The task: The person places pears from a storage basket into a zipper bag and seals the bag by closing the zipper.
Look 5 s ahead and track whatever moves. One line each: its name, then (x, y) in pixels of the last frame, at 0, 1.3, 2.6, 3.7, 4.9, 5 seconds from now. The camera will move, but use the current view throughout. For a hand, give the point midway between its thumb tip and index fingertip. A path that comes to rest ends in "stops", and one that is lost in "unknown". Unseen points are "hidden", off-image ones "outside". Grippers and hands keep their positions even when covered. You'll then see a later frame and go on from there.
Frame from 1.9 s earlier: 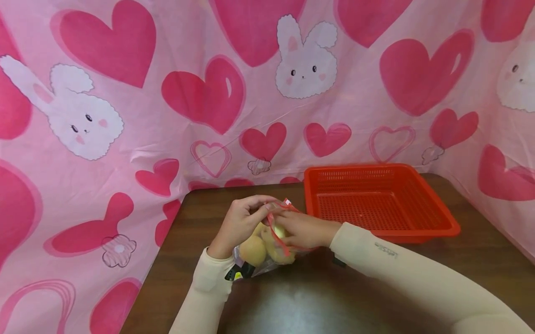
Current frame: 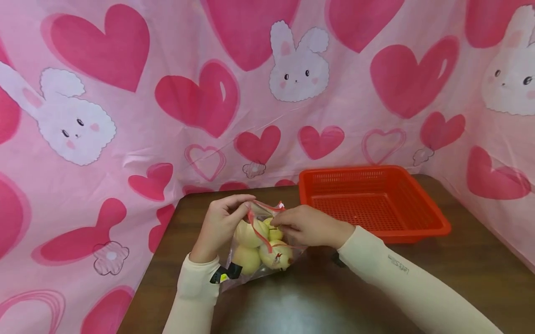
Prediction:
clear Mickey zipper bag: (262, 244) (264, 238) (280, 247) (266, 249) (281, 235) (283, 234)
yellow pear: (273, 229) (279, 222) (294, 230) (287, 244) (310, 240) (311, 242)
left hand: (254, 203) (212, 195) (245, 207) (235, 201) (231, 241) (224, 236)
right hand: (274, 231) (297, 203) (300, 208) (295, 209) (302, 193) (309, 194)

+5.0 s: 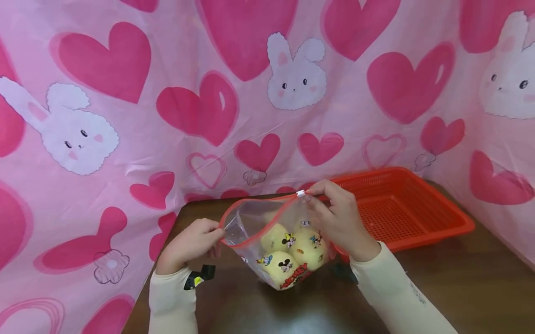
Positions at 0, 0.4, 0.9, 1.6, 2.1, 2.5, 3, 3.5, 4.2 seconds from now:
clear Mickey zipper bag: (280, 240) (280, 243) (286, 245) (294, 237) (280, 233) (271, 231) (276, 226) (283, 226) (283, 228)
yellow pear: (308, 249) (305, 262) (313, 265) (323, 260) (304, 255) (295, 252) (300, 245) (308, 245) (305, 243)
left hand: (223, 243) (213, 220) (226, 222) (227, 224) (214, 200) (208, 197) (211, 194) (219, 198) (222, 206)
right hand: (305, 200) (323, 203) (327, 211) (340, 192) (351, 198) (344, 204) (344, 195) (344, 186) (337, 193)

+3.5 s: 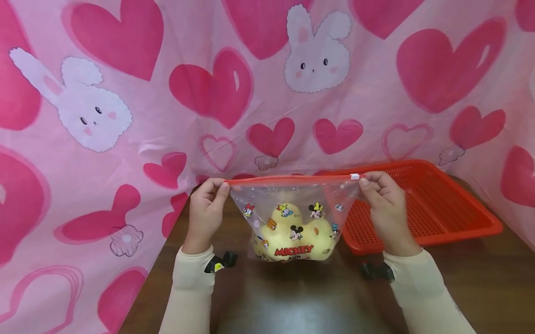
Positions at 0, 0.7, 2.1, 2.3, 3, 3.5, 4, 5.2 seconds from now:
clear Mickey zipper bag: (293, 218) (292, 220) (297, 229) (299, 230) (309, 237) (308, 237) (309, 234) (308, 232)
yellow pear: (318, 239) (315, 237) (322, 234) (322, 241) (328, 246) (329, 243) (332, 240) (332, 240)
left hand: (228, 186) (231, 193) (248, 205) (282, 209) (338, 195) (335, 197) (328, 194) (307, 200)
right hand: (361, 180) (353, 187) (342, 188) (339, 191) (340, 193) (340, 192) (346, 190) (348, 189)

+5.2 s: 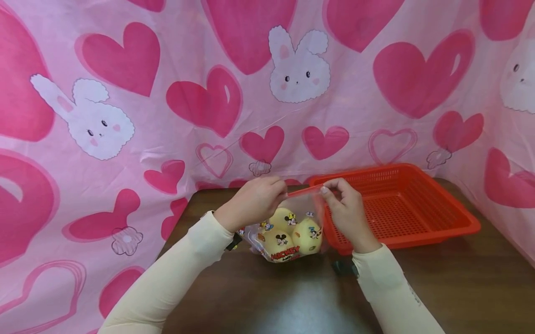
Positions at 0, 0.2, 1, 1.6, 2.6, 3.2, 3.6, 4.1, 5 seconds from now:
left hand: (286, 199) (283, 200) (274, 201) (271, 201) (266, 201) (258, 203) (255, 204) (248, 205) (232, 206)
right hand: (323, 189) (323, 188) (325, 188) (326, 188) (329, 186) (331, 186) stops

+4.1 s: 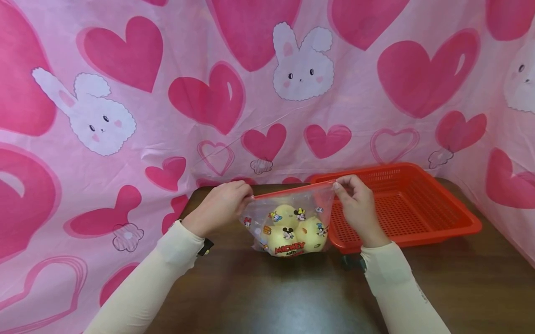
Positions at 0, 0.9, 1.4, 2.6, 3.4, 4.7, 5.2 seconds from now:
clear Mickey zipper bag: (289, 222) (289, 221) (287, 220) (290, 226) (272, 271) (270, 245) (269, 243)
yellow pear: (312, 234) (311, 234) (310, 233) (312, 237) (298, 287) (291, 245) (290, 241)
left hand: (251, 203) (235, 204) (230, 204) (241, 220) (216, 243) (233, 212) (241, 220)
right hand: (336, 184) (337, 183) (337, 183) (341, 188) (347, 227) (311, 209) (307, 216)

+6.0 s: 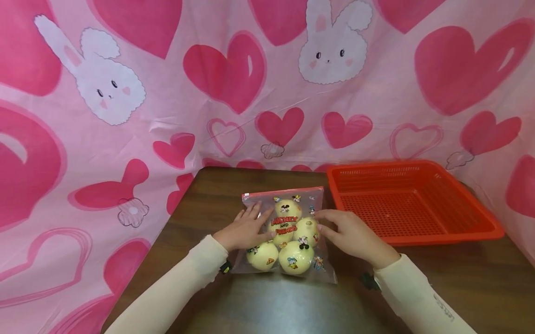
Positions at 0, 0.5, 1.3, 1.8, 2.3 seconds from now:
left hand: (274, 222) (252, 211) (249, 195) (253, 192) (236, 197)
right hand: (316, 225) (317, 255) (334, 284) (337, 285) (343, 279)

